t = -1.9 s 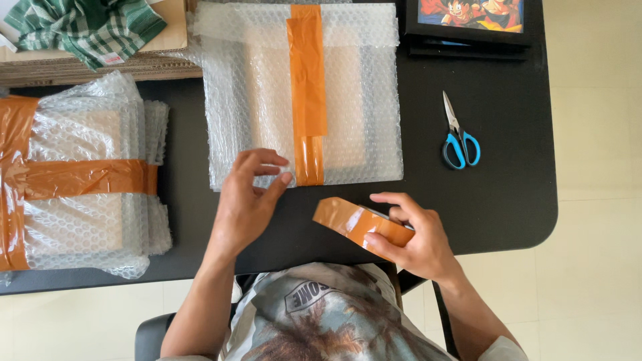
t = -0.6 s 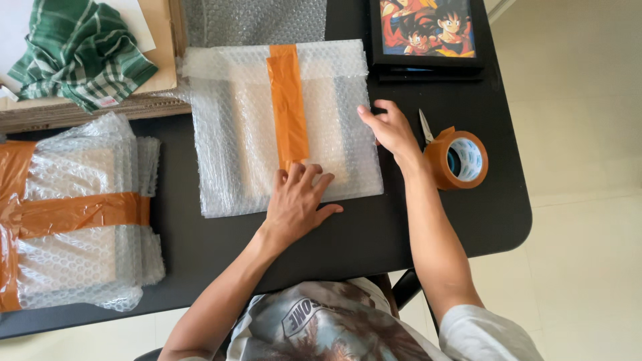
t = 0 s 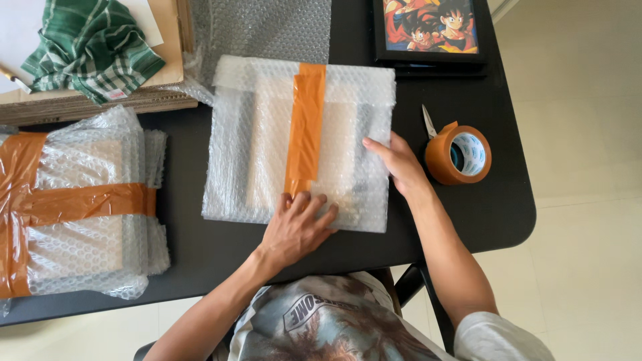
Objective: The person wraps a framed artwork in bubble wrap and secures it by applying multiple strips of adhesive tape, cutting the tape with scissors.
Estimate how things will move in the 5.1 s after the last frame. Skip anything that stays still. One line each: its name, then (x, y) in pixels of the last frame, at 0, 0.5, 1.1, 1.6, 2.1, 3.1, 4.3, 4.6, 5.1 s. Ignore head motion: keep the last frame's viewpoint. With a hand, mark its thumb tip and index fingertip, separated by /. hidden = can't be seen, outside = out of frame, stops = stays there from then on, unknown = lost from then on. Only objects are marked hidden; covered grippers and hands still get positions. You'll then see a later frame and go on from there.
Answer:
bubble-wrapped frame with orange tape: (301, 143) (325, 168) (325, 113) (315, 118) (302, 116) (295, 73) (298, 40) (297, 36) (293, 43)
left hand: (331, 228)/(334, 208) (338, 252)/(344, 249) (265, 151)/(270, 158) (259, 203)/(265, 166) (287, 172)/(297, 173) (258, 78)/(268, 65) (267, 26)/(271, 10) (282, 30)/(276, 14) (288, 24)/(272, 6)
right hand: (357, 138)/(362, 131) (376, 166)/(385, 160) (360, 163)/(361, 153) (343, 166)/(342, 160) (327, 204)/(323, 186) (315, 73)/(319, 86) (314, 15)/(306, 9) (308, 25)/(311, 14) (305, 25)/(313, 11)

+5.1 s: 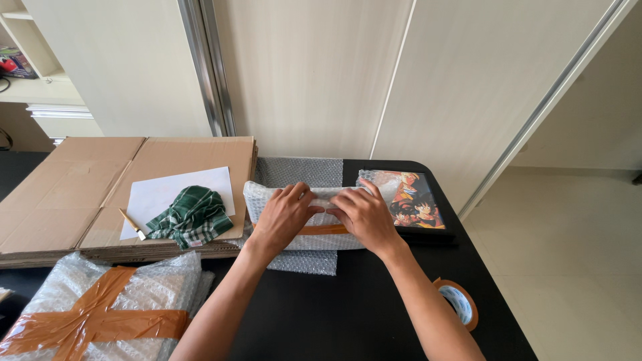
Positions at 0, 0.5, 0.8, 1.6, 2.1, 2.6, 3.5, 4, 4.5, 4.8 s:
bubble-wrapped frame with orange tape: (321, 219) (322, 224) (325, 226) (324, 228) (323, 252) (327, 266) (322, 270) (322, 271) stops
roll of orange packing tape: (455, 304) (455, 304) (455, 304) (455, 304) (455, 304) (446, 310) outside outside outside outside
left hand: (320, 209)/(312, 201) (320, 206)/(314, 204) (321, 209)/(313, 210) (319, 216)/(317, 210) (319, 269)/(318, 260) (317, 297)/(327, 295) (316, 309)/(326, 307) (313, 314)/(326, 308) (317, 316)/(325, 312) (323, 323)/(324, 320)
right hand: (329, 210)/(333, 204) (329, 208)/(333, 206) (327, 208)/(335, 210) (324, 217)/(330, 216) (326, 258)/(336, 258) (430, 294)/(450, 279) outside/(374, 349) outside/(352, 359) (337, 353)/(335, 353) (342, 331)/(337, 333)

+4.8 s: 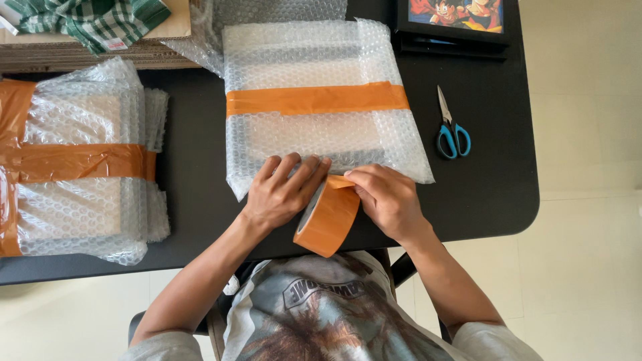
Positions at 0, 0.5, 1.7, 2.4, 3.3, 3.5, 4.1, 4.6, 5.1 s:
bubble-wrapped frame with orange tape: (317, 101) (314, 103) (316, 103) (328, 78) outside outside outside outside outside
roll of orange packing tape: (327, 216) (339, 207) (340, 212) (356, 181) (358, 85) (336, 62) (321, 51) (320, 44) (364, 8)
left hand: (322, 168)/(324, 164) (309, 168)/(320, 161) (318, 174)/(324, 163) (323, 126)/(332, 123) outside outside outside outside outside
right hand: (347, 177)/(341, 179) (335, 172)/(335, 175) (335, 160)/(344, 150) (376, 191)/(389, 168) (348, 58)/(370, 25) (334, 20)/(346, 11) outside/(328, 6) outside (341, 6)/outside

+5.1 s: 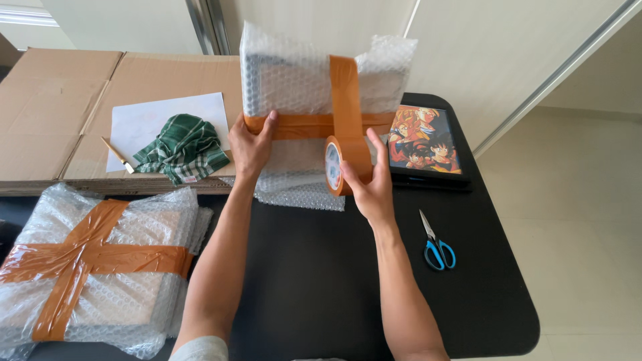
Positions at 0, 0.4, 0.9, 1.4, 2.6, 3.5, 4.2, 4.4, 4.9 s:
bubble-wrapped frame with orange tape: (323, 122) (317, 73) (332, 81) (351, 152) (353, 161) (340, 124) (373, 179) (369, 193) (345, 212)
roll of orange packing tape: (347, 165) (343, 225) (339, 219) (341, 229) (369, 211) (340, 219) (375, 282) (372, 284) (344, 258)
left hand: (276, 112)/(264, 126) (259, 51)/(250, 81) (261, 60)/(251, 93) (285, 126)/(276, 144) (298, 124)/(276, 114) (262, 78)/(254, 72) (295, 146)/(275, 144) (296, 173)/(300, 144) (296, 238)/(315, 204)
right hand: (334, 164)/(362, 132) (346, 199)/(353, 197) (341, 192)/(349, 187) (344, 210)/(343, 207) (364, 205)/(391, 180) (347, 202)/(351, 208) (399, 259)/(398, 273) (408, 253)/(404, 273) (350, 226)/(351, 226)

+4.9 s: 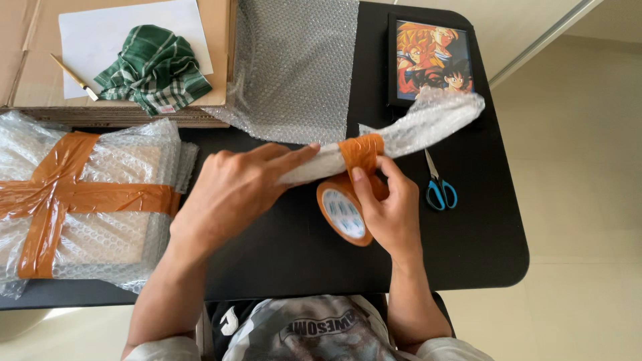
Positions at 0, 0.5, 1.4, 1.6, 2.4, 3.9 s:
bubble-wrapped frame with orange tape: (351, 155) (319, 112) (323, 116) (321, 113) stops
roll of orange packing tape: (349, 209) (328, 170) (329, 181) stops
blue-handled scissors: (437, 183) (437, 183) (439, 183) (442, 190) (378, 138) (414, 179)
left hand: (293, 185)/(315, 146) (271, 89)/(280, 58) (331, 85)/(309, 61) (327, 82)/(315, 47) (298, 94)/(312, 61) (287, 99)/(314, 91)
right hand: (357, 172)/(357, 172) (320, 153)/(346, 130) (432, 191)/(446, 188) (440, 201)/(454, 194) (389, 159)/(374, 133) (415, 192)/(421, 187)

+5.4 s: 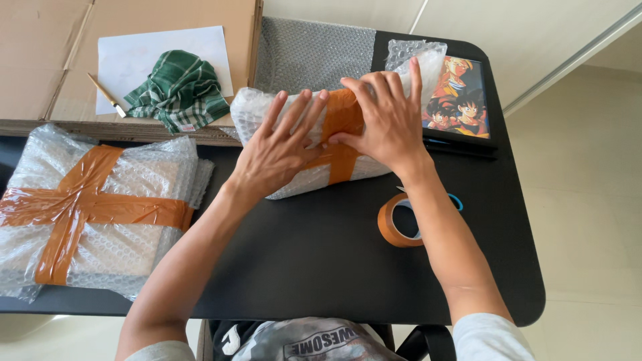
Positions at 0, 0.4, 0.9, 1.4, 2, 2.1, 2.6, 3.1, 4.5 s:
bubble-wrapped frame with orange tape: (339, 135) (335, 134) (387, 156) (349, 188) (330, 193) (323, 194) (94, 213) (53, 214) (58, 213)
left hand: (326, 147)/(331, 124) (312, 183)/(331, 163) (249, 178)/(286, 180) (309, 188)/(297, 178) (287, 191)/(278, 192) (277, 192)/(271, 194) (40, 280)/(42, 261) outside/(4, 287) (290, 190)/(287, 188)
right hand: (325, 140)/(347, 80) (342, 142)/(347, 77) (427, 180)/(448, 170) (403, 183)/(401, 163) (368, 184)/(376, 159) (388, 182)/(365, 157) (238, 161)/(213, 143) (134, 158)/(134, 148) (282, 213)/(277, 198)

